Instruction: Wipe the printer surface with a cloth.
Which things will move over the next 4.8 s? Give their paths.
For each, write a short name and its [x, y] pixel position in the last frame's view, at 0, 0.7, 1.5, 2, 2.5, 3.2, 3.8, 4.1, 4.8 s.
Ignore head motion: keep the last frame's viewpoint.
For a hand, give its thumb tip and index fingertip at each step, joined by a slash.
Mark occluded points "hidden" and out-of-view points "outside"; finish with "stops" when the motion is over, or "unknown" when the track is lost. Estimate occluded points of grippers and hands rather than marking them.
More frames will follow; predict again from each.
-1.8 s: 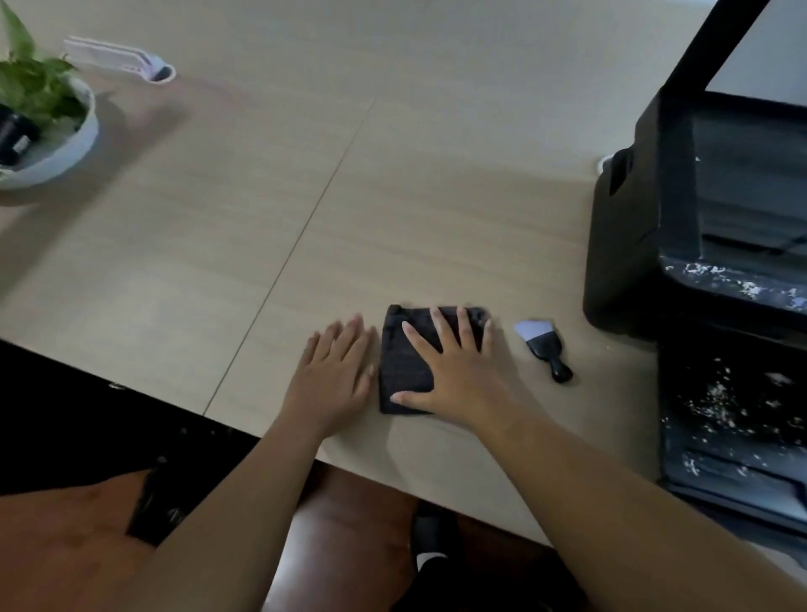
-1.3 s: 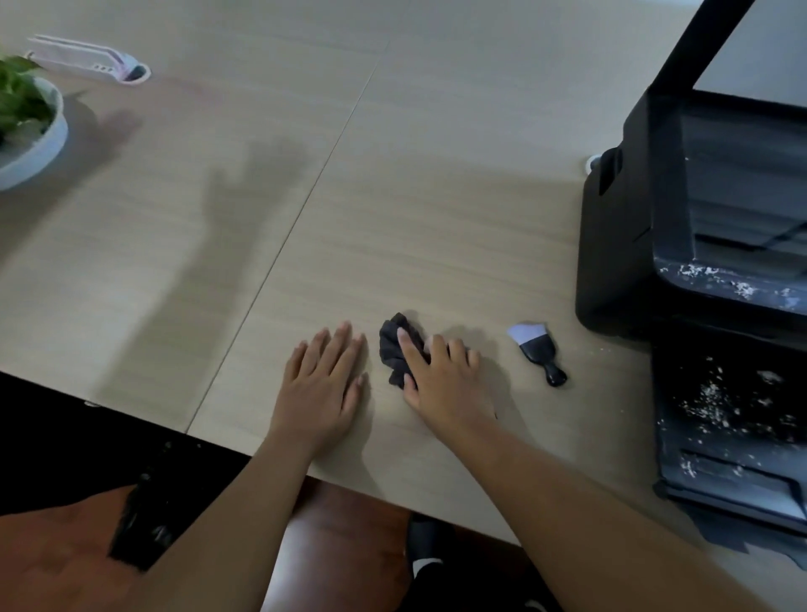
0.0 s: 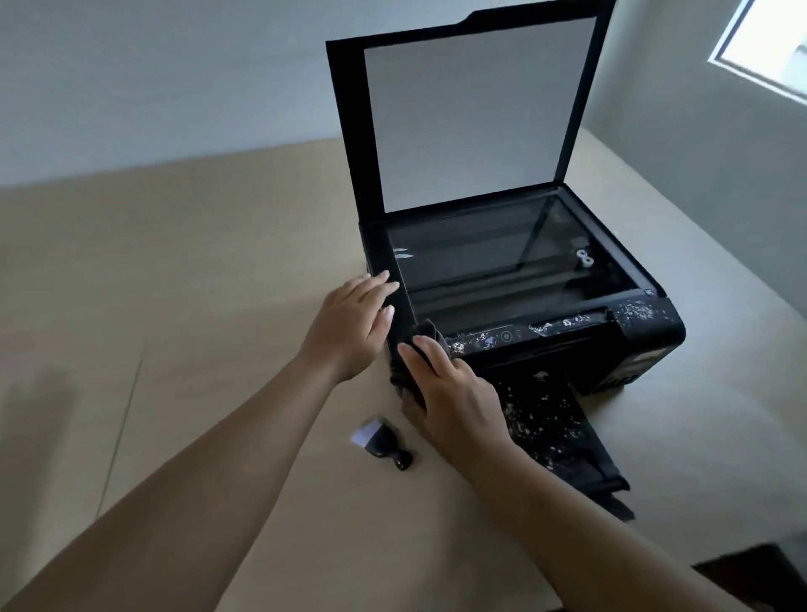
dark gray cleaning cloth: [420, 357] [424, 355] [474, 347] [474, 347] [490, 341] [487, 344] [408, 359] [414, 362] [412, 363]
left hand: [388, 309]/[394, 285] [415, 289]/[412, 258] [410, 286]/[411, 256] [410, 286]/[411, 253] [409, 284]/[410, 254] [410, 285]/[411, 255] stops
right hand: [410, 390]/[405, 348] [410, 393]/[411, 343] [462, 383]/[467, 326] [467, 381]/[473, 323] [485, 358]/[491, 333] [484, 355]/[487, 332] [384, 367]/[389, 350] [395, 370]/[400, 342] [401, 370]/[411, 345]

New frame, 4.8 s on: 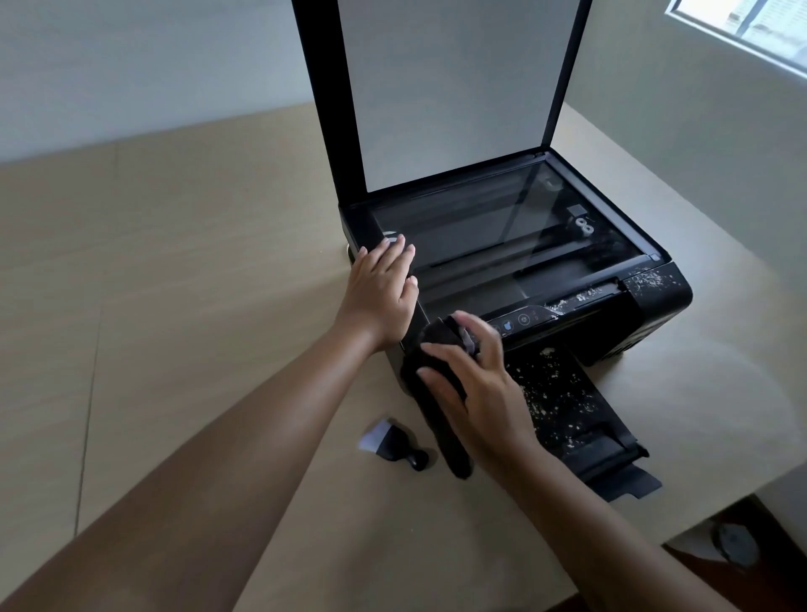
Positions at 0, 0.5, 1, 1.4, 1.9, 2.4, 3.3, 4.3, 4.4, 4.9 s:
dark gray cleaning cloth: [436, 363] [426, 378] [516, 344] [493, 351] [473, 363] [511, 352] [511, 338] [515, 347] [507, 347] [502, 350]
right hand: [423, 372]/[426, 341] [429, 373]/[426, 343] [536, 324]/[527, 305] [483, 333]/[495, 314] [466, 333]/[469, 326] [503, 316]/[503, 309] [505, 333]/[511, 308] [505, 369]/[511, 302] [485, 371]/[507, 301] [498, 369]/[498, 305]

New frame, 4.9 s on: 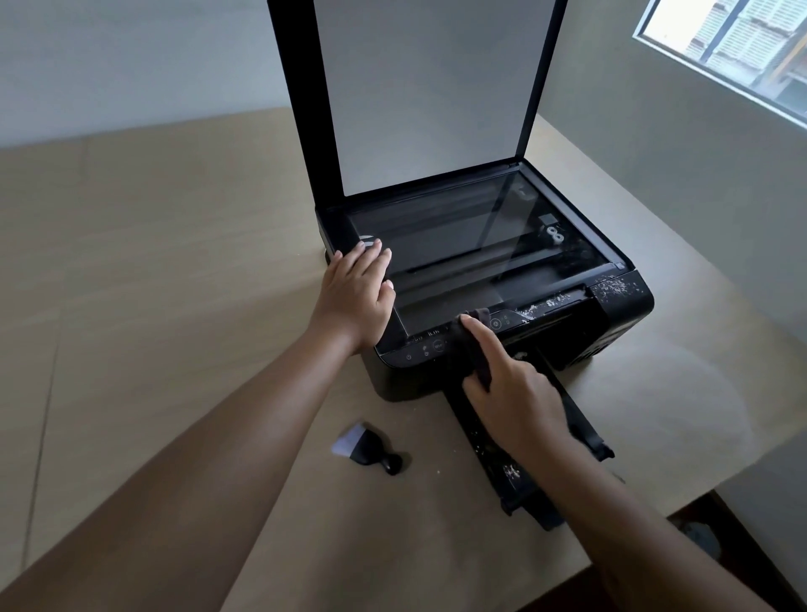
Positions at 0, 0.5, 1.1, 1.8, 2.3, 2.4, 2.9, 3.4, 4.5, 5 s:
dark gray cleaning cloth: [473, 353] [440, 373] [513, 338] [474, 340] [472, 348] [441, 353] [487, 341] [499, 335] [614, 316] [537, 325]
left hand: [384, 276]/[383, 244] [384, 278]/[383, 246] [385, 278]/[383, 246] [386, 279]/[383, 246] [387, 279]/[384, 245] [387, 277]/[384, 244] [385, 278]/[383, 246] [383, 277]/[383, 245] [503, 328]/[443, 261] [509, 332]/[445, 262]
right hand: [469, 372]/[469, 310] [429, 381]/[424, 322] [508, 347]/[503, 299] [461, 346]/[475, 316] [475, 347]/[461, 315] [445, 358]/[431, 335] [492, 339]/[479, 317] [513, 334]/[495, 309] [609, 303]/[603, 276] [535, 323]/[525, 306]

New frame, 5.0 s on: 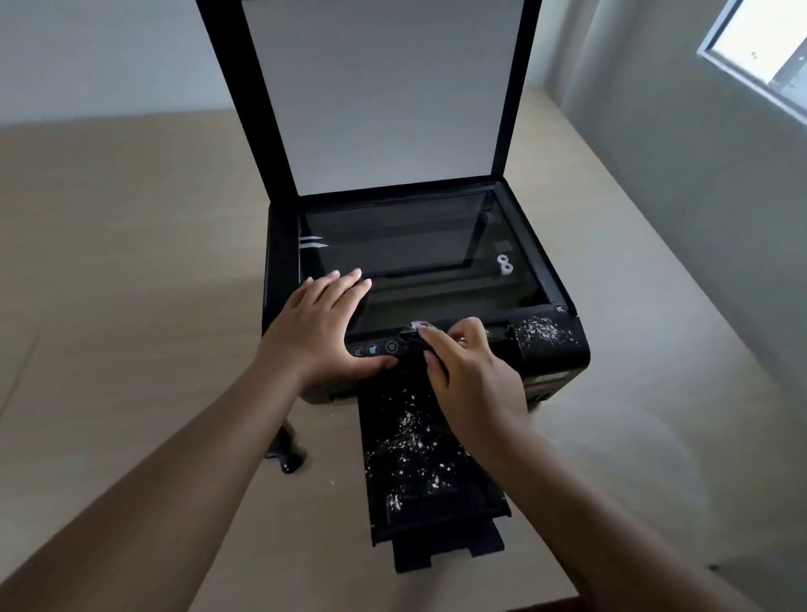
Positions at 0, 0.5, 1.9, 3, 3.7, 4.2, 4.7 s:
dark gray cleaning cloth: [432, 357] [430, 361] [467, 358] [439, 365] [496, 370] [457, 383] [442, 401]
right hand: [430, 355]/[424, 335] [434, 359]/[428, 339] [458, 347]/[457, 334] [432, 344]/[426, 334] [486, 337]/[478, 326] [440, 354]/[436, 346] [424, 379]/[419, 364]

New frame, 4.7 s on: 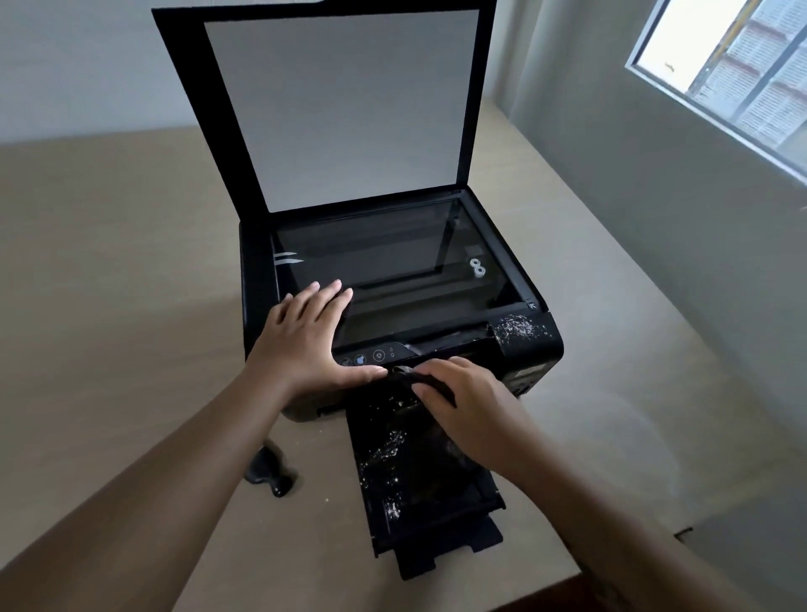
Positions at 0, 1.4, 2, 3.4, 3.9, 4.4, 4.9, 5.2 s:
dark gray cleaning cloth: [435, 401] [493, 382] [466, 385] [457, 393] [470, 368] [429, 390] [477, 397] [421, 380]
right hand: [416, 382]/[409, 368] [492, 339]/[491, 333] [466, 345]/[462, 327] [459, 354]/[458, 335] [467, 349]/[470, 339] [422, 366]/[424, 348] [477, 346]/[471, 333] [418, 351]/[416, 335]

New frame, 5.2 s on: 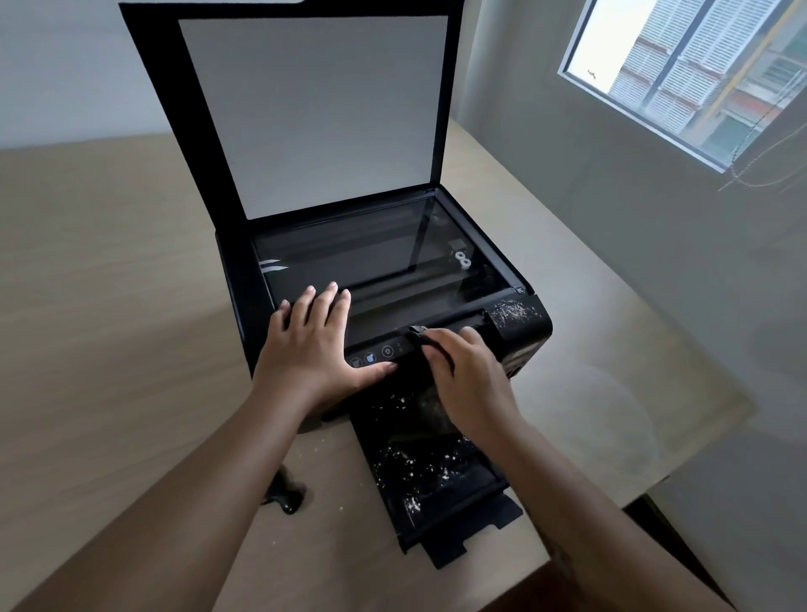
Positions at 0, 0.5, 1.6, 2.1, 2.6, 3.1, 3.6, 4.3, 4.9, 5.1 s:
dark gray cleaning cloth: [432, 372] [435, 370] [475, 358] [572, 289] [493, 312] [504, 306] [547, 319] [533, 321] [520, 329] [510, 334]
left hand: [394, 362]/[344, 284] [395, 363]/[344, 285] [395, 364]/[344, 284] [396, 363]/[345, 284] [397, 363]/[346, 287] [407, 355]/[348, 284] [418, 350]/[353, 287] stops
right hand: [428, 344]/[422, 329] [423, 347]/[418, 336] [463, 324]/[453, 303] [559, 265]/[569, 242] [499, 340]/[492, 303] [502, 327]/[498, 300] [539, 334]/[544, 294] [528, 347]/[528, 307] [522, 357]/[523, 307] [512, 363]/[504, 317]

